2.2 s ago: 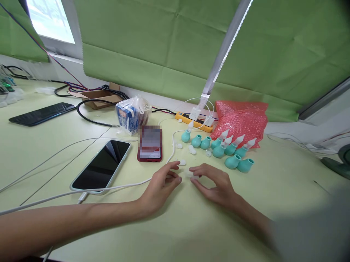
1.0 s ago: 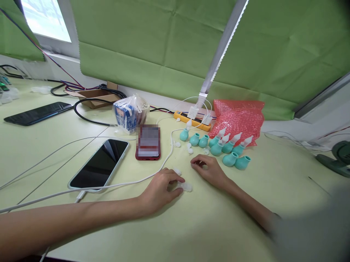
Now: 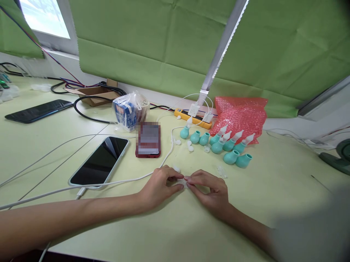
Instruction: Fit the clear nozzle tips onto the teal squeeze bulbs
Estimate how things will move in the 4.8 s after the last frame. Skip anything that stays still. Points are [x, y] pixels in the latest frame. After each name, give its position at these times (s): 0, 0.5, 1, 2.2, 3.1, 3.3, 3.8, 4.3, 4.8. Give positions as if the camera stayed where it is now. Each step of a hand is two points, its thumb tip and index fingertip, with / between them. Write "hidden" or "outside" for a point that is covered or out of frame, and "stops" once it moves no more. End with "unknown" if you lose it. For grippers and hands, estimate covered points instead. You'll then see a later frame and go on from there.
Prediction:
left hand: [182, 186]/[185, 180] [182, 187]/[184, 179] [182, 185]/[184, 181] [182, 185]/[184, 180] [183, 186]/[183, 177] [183, 186]/[183, 176] [183, 186]/[183, 177] [189, 190]/[188, 180] [189, 192]/[187, 188]
right hand: [191, 184]/[186, 183] [191, 185]/[187, 185] [190, 186]/[186, 189] [189, 187]/[182, 185] [187, 189]/[183, 186] [188, 189]/[183, 183] [188, 189]/[183, 184] [189, 188]/[187, 184] [188, 193]/[185, 187]

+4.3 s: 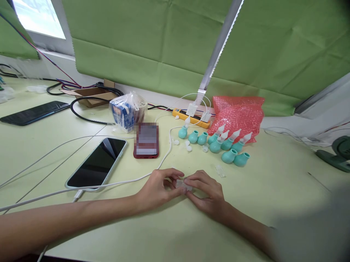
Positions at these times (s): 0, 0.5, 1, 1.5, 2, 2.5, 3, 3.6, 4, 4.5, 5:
teal squeeze bulb: [229, 156] [229, 156] [229, 156] [227, 153] [187, 187] [200, 187] [198, 193] [200, 199] [196, 194] [167, 196] [162, 192]
clear plastic connector tube: [183, 186] [184, 188] [181, 181] [179, 177] [179, 173] [183, 184] [183, 192] [185, 198] [182, 180] [177, 177] [180, 185]
translucent white nozzle tip: [174, 169] [174, 169] [174, 169] [174, 169] [174, 169] [174, 169] [174, 169] [174, 169] [174, 169] [185, 170] [193, 171]
left hand: [187, 190]/[186, 180] [187, 192]/[185, 188] [182, 178]/[185, 179] [182, 181]/[182, 176] [181, 177]/[183, 171] [186, 190]/[188, 187] [186, 198]/[188, 193] [190, 207]/[195, 193] [187, 191]/[188, 185] [175, 181]/[180, 182] [175, 191]/[175, 192]
right hand: [187, 188]/[185, 184] [186, 193]/[183, 187] [218, 149]/[218, 139] [226, 156]/[227, 151] [189, 191]/[186, 182] [197, 188]/[195, 188] [194, 201]/[193, 200] [197, 220]/[196, 210] [184, 210]/[181, 193] [184, 180]/[174, 173] [190, 173]/[196, 178]

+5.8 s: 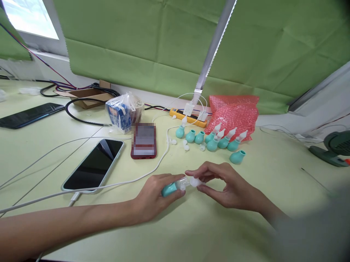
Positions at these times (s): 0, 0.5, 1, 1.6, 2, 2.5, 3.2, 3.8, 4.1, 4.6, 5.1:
teal squeeze bulb: [169, 190] [169, 192] [169, 193] [168, 191] [169, 194] [168, 191] [167, 206] [224, 145] [223, 150] stops
clear plastic connector tube: [183, 184] [181, 187] [180, 187] [178, 186] [179, 188] [177, 185] [180, 186] [232, 138] [231, 143] stops
translucent white nozzle tip: [195, 182] [191, 184] [187, 183] [184, 180] [185, 183] [183, 180] [188, 179] [239, 131] [238, 137] [235, 140] [235, 140]
left hand: [184, 192]/[187, 182] [184, 192]/[186, 186] [182, 193]/[184, 187] [181, 190]/[184, 186] [181, 193]/[183, 187] [180, 189]/[180, 189] [185, 187]/[184, 201] [174, 186]/[184, 183] [173, 189]/[184, 187] [173, 190]/[184, 189] [172, 193]/[183, 192]
right hand: [201, 187]/[189, 177] [194, 188]/[184, 179] [190, 184]/[181, 178] [186, 180]/[180, 175] [187, 185]/[179, 179] [184, 177]/[176, 178] [184, 183]/[178, 186] [233, 133]/[239, 143] [229, 135]/[236, 135] [170, 147]/[169, 136] [180, 163]/[175, 159]

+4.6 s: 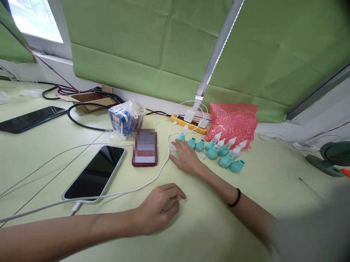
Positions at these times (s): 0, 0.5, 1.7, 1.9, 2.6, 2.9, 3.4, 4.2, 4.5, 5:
clear plastic connector tube: [217, 179] [217, 179] [180, 197] [179, 198] [181, 197] [179, 195] [180, 195] [180, 196] [179, 196] [183, 195]
translucent white nozzle tip: [175, 149] [175, 149] [175, 149] [178, 170] [184, 166] stops
left hand: [175, 203]/[186, 201] [174, 205]/[185, 204] [179, 203]/[181, 197] [176, 204]/[178, 199] [178, 203]/[180, 197] [180, 200]/[180, 194] [180, 201]/[181, 193] [180, 201]/[182, 195] [180, 202]/[182, 197] [182, 200]/[185, 197]
right hand: [171, 155]/[171, 144] [181, 173]/[176, 168] [185, 195]/[183, 177] [179, 176]/[176, 167] [181, 179]/[180, 179] [187, 199]/[186, 197] [187, 199]/[184, 196] [185, 202]/[180, 197] [185, 201]/[180, 198] [185, 204]/[181, 191]

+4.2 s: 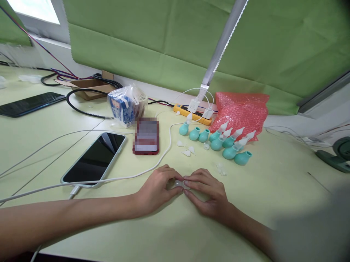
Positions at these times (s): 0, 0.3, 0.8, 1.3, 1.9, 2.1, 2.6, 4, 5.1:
teal squeeze bulb: [194, 134] [194, 134] [194, 134] [194, 134] [194, 134] [194, 134] [194, 134] [194, 134] [183, 172]
clear plastic connector tube: [182, 185] [180, 185] [185, 184] [189, 186] [187, 184] [186, 184] [185, 185] [203, 135] [200, 172]
left hand: [182, 189]/[184, 183] [182, 189]/[185, 185] [185, 188]/[188, 185] [185, 191]/[190, 189] [186, 188]/[193, 180] [186, 188]/[193, 180] [188, 192]/[193, 185] [176, 183]/[187, 174] [183, 187]/[186, 160]
right hand: [188, 190]/[182, 185] [188, 189]/[182, 185] [187, 192]/[184, 179] [187, 194]/[183, 182] [190, 195]/[184, 180] [189, 191]/[185, 184] [189, 186]/[182, 185] [202, 138]/[203, 136] [198, 172]/[198, 169]

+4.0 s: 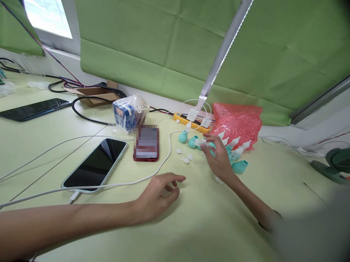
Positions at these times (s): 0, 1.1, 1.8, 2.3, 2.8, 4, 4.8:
teal squeeze bulb: [193, 143] [182, 178] [172, 189] [172, 192] [173, 193] [170, 189] [169, 186]
clear plastic connector tube: [201, 143] [199, 179] [191, 188] [188, 190] [188, 190] [186, 187] [185, 184]
translucent white nozzle tip: [190, 157] [190, 157] [190, 157] [190, 157] [190, 157] hidden [194, 182]
left hand: [176, 189]/[186, 181] [182, 193]/[185, 167] [185, 198]/[184, 189] [185, 198]/[184, 193] [185, 199]/[187, 193] [185, 194]/[184, 188] [185, 192]/[183, 186]
right hand: [201, 147]/[202, 144] [197, 179]/[197, 176] [194, 195]/[188, 187] [189, 194]/[187, 192] [189, 189]/[187, 194] [194, 167]/[189, 158] [201, 187]/[198, 178]

